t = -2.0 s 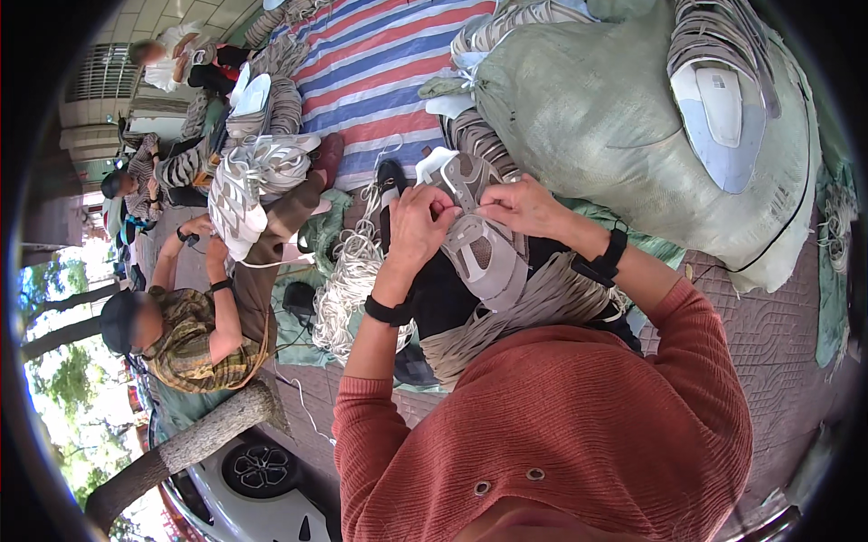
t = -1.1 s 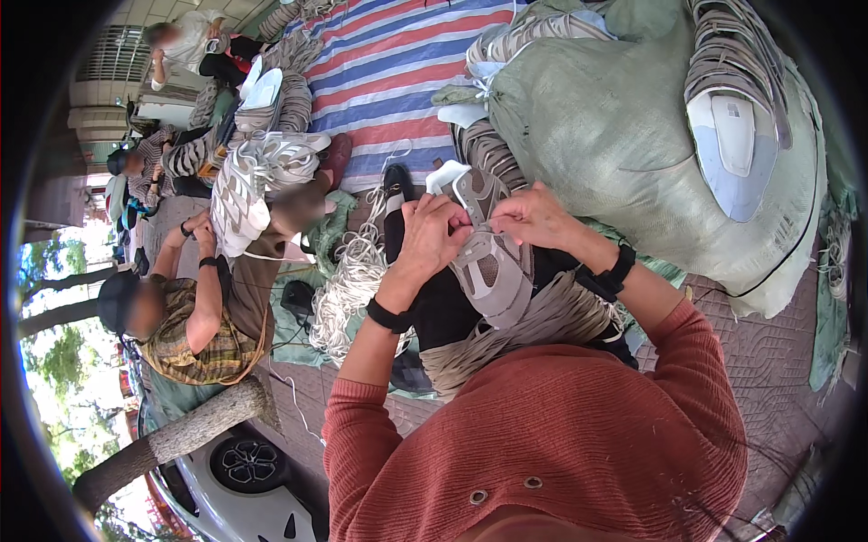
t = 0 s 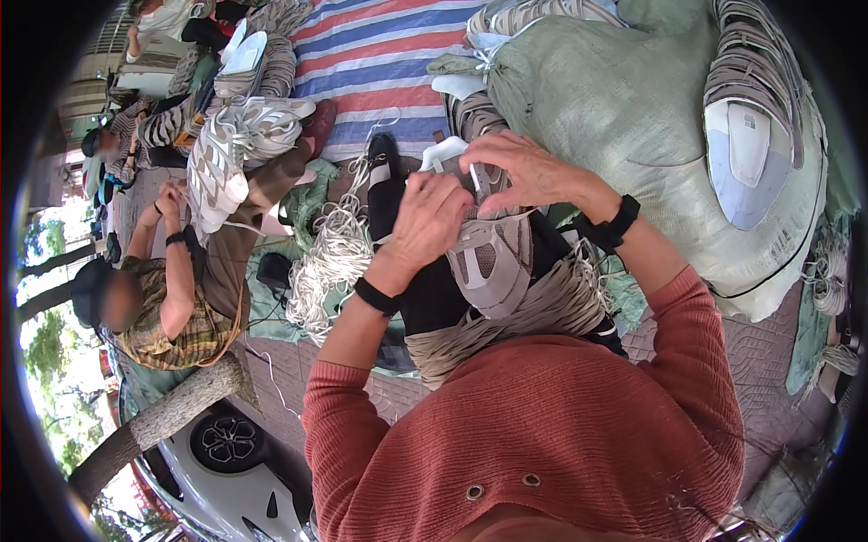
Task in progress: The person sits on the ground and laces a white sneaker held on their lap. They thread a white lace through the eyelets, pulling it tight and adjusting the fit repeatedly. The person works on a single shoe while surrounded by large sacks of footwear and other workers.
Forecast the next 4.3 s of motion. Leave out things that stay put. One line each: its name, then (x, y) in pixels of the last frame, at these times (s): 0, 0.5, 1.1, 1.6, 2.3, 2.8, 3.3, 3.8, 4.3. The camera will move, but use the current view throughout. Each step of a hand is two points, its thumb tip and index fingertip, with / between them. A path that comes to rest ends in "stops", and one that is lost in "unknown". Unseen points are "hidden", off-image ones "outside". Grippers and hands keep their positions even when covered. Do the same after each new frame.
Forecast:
gray and white sneaker upper: (488, 244) (474, 236) (470, 223) (470, 223) (470, 223) (473, 236) (481, 240) (473, 235) (475, 232)
flat pale shoelace: (480, 222) (327, 267) (342, 268) (382, 250) (502, 180) (458, 222) (457, 230) (461, 213) (506, 186)
left hand: (451, 203)/(458, 196) (155, 344)/(163, 341) (160, 329)/(164, 340) (186, 358)/(189, 367) (398, 234)/(402, 230) (432, 225)/(430, 222) (434, 224)/(431, 230) (417, 240)/(416, 248) (425, 231)/(422, 224)
right hand: (487, 212)/(470, 169) (482, 193)/(486, 174) (453, 262)/(432, 247) (457, 319)/(460, 319) (773, 69)/(762, 58) (448, 184)/(441, 187) (445, 216)/(441, 212) (554, 29)/(534, 36) (723, 7)/outside

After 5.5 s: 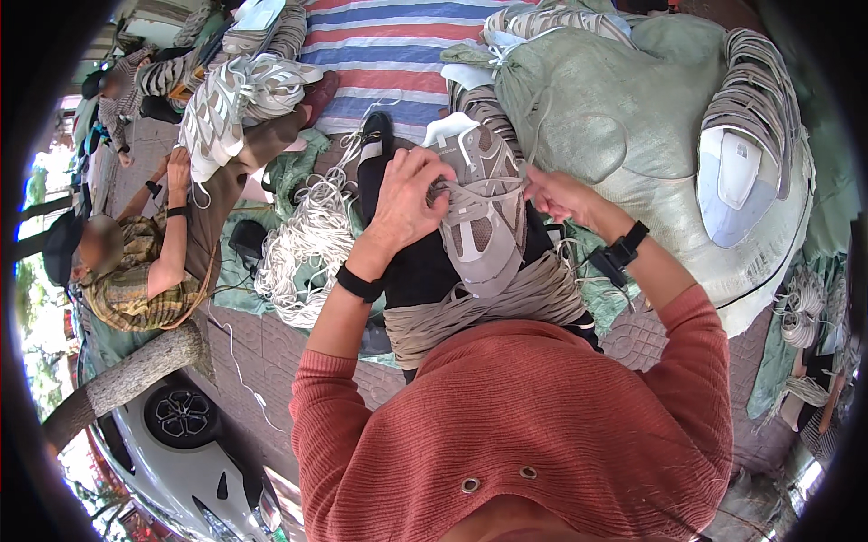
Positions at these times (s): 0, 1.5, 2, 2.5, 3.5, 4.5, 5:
flat pale shoelace: (491, 187) (476, 190) (477, 197) (483, 190) (353, 203) (370, 259) (519, 183)
left hand: (442, 191)/(446, 175) (461, 181)/(456, 175) (464, 185)/(468, 172) (469, 189)/(471, 174) (136, 251)/(132, 254) (330, 249)/(322, 239) (383, 237)/(387, 233)
right hand: (527, 164)/(528, 195) (490, 171)/(488, 171) (497, 183)/(499, 189) (489, 175)/(492, 156) (491, 173)/(488, 150) (364, 227)/(352, 189) (772, 116)/(757, 100)

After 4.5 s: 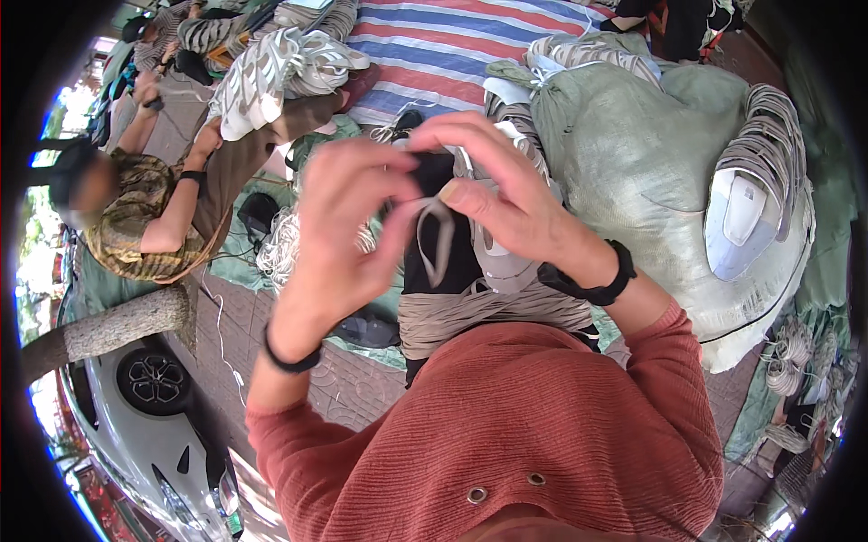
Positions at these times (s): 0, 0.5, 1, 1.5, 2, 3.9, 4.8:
gray and white sneaker upper: (502, 255) (502, 255) (502, 255) (522, 203) (524, 201) (508, 199) (513, 207)
flat pale shoelace: (434, 217) (557, 188) (507, 188) (484, 197) (489, 199) (582, 177) (499, 197)
left hand: (393, 202)/(394, 186) (417, 220)/(420, 217) (199, 307)/(198, 295) (420, 198)/(426, 193) (468, 179)/(465, 176) (443, 174)/(443, 161) (476, 184)/(476, 178)
right hand: (438, 184)/(429, 150) (779, 161)/(767, 146) (722, 146)/(713, 134) (499, 143)/(497, 143) (502, 145)/(499, 144) (770, 174)/(771, 161) (502, 179)/(496, 169)

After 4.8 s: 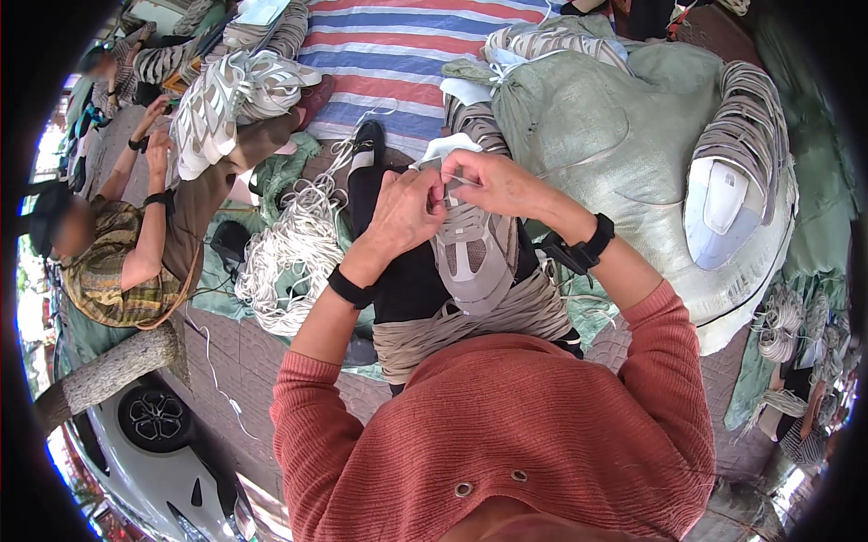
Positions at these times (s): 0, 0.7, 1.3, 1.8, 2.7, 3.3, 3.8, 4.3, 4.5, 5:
flat pale shoelace: (462, 214) (466, 207) (458, 216) (457, 216) (466, 213) (439, 199) (433, 204) (480, 190) (454, 195) (453, 209)
left hand: (438, 202)/(436, 197) (439, 185)/(437, 171) (487, 271)/(482, 263) (485, 282)/(488, 270) (439, 198)/(442, 186) (218, 311)/(211, 306) (241, 305)/(245, 293) (341, 233)/(345, 217) (397, 199)/(403, 194) (423, 205)/(419, 204)
right hand: (464, 196)/(457, 186) (483, 180)/(495, 189) (469, 188)/(465, 187) (477, 183)/(480, 184) (470, 194)/(471, 187) (535, 299)/(527, 294) (764, 380)/(755, 379) (748, 167)/(741, 152) (606, 96)/(586, 92) (444, 183)/(446, 183)

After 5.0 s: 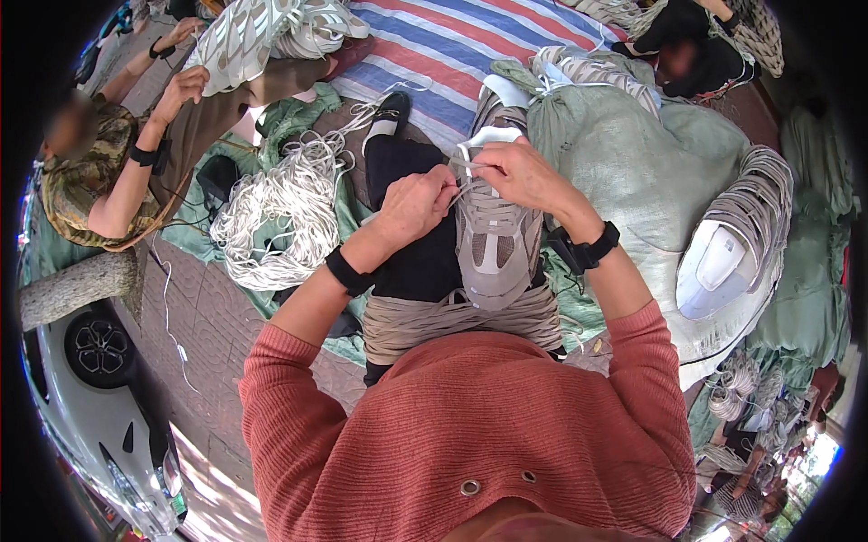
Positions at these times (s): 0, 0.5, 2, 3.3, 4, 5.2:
flat pale shoelace: (481, 201) (480, 197) (530, 189) (500, 198) (497, 208) (380, 163)
left hand: (452, 188)/(447, 185) (459, 189)/(453, 194) (488, 167)/(494, 160) (494, 156)/(491, 152) (499, 188)/(509, 178) (171, 146)/(183, 139)
right hand: (483, 172)/(482, 173) (480, 183)/(476, 178) (710, 145)/(695, 137) (522, 188)/(515, 189) (511, 195)/(512, 203) (489, 193)/(483, 178)

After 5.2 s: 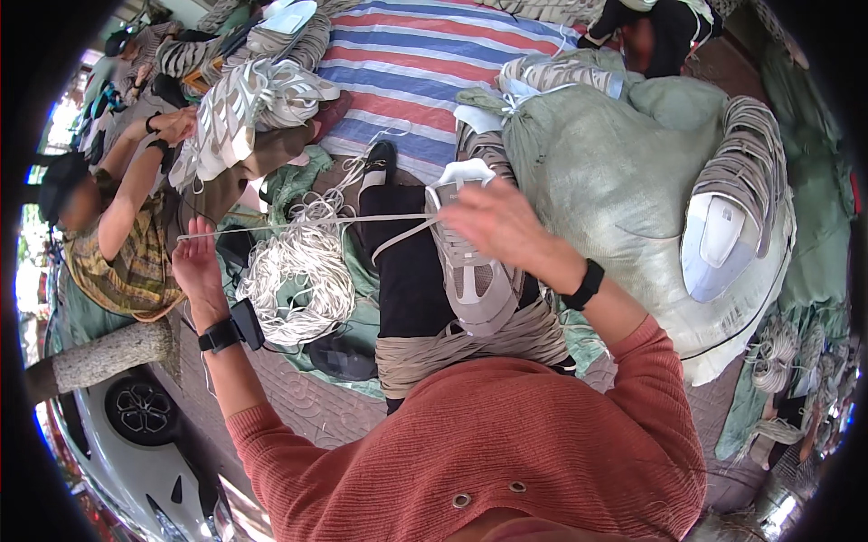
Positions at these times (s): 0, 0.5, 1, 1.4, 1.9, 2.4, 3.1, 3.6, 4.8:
flat pale shoelace: (366, 218) (441, 221) (485, 212) (460, 223) (460, 236) (460, 237) (454, 233) (515, 190) (452, 226)
left hand: (178, 236)/(188, 229) (262, 291)/(262, 290) (394, 223)/(395, 220) (422, 220)/(424, 217) (419, 222)/(417, 227) (426, 224)/(427, 224) (422, 232)/(416, 220) (426, 218)/(428, 211) (380, 212)/(373, 213)
right hand: (459, 228)/(449, 215) (547, 173)/(535, 175) (694, 198)/(686, 192) (488, 168)/(481, 170) (451, 204)/(443, 202) (455, 209)/(443, 203) (444, 220)/(442, 212) (686, 109)/(685, 111) (493, 203)/(478, 186)

